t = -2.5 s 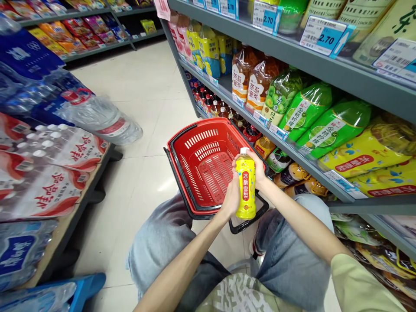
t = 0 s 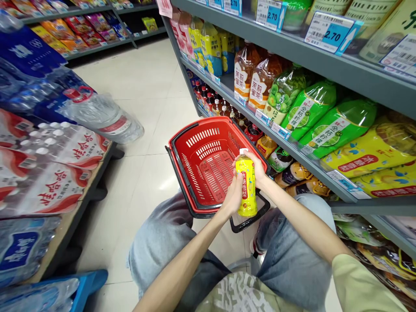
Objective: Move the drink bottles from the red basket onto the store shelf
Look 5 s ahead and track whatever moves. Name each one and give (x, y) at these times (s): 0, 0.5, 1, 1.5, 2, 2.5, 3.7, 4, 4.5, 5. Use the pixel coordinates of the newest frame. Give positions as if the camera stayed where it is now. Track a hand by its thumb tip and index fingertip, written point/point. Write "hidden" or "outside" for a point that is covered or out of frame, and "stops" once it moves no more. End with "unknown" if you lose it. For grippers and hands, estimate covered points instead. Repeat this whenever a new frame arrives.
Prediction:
right hand: (244, 151)/(240, 159) (245, 150)/(240, 158) (248, 150)/(240, 157) (242, 154)/(240, 163) (240, 154)/(239, 163) (240, 155)/(239, 163) (239, 155)/(238, 164) (240, 155)/(238, 163) (239, 155)/(239, 163) (249, 147)/(248, 155)

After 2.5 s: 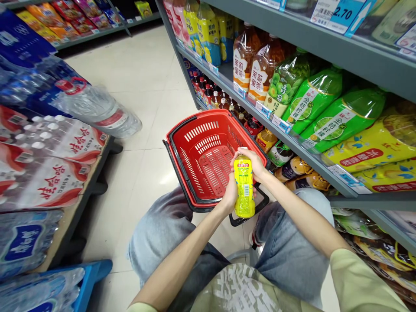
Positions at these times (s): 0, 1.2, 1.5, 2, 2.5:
yellow drink bottle with white cap: (244, 185) (244, 185) (244, 185) (244, 185) (247, 178)
left hand: (232, 170)/(254, 177) (232, 170)/(252, 179) (233, 170)/(251, 179) (232, 170)/(252, 179) (243, 166)/(248, 170)
right hand: (239, 149)/(238, 158) (237, 149)/(236, 158) (238, 149)/(236, 158) (238, 149)/(237, 158) (248, 140)/(247, 150)

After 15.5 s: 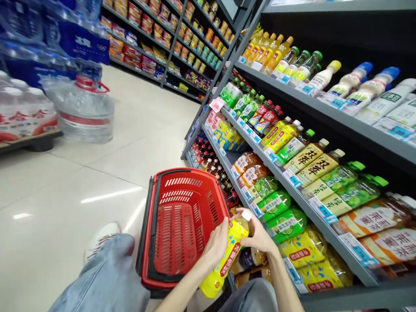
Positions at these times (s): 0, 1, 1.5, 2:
yellow drink bottle with white cap: (225, 255) (258, 165) (274, 125) (270, 129)
right hand: (240, 245)/(237, 213) (261, 167)/(279, 151) (272, 122)/(284, 109) (267, 124)/(278, 110)

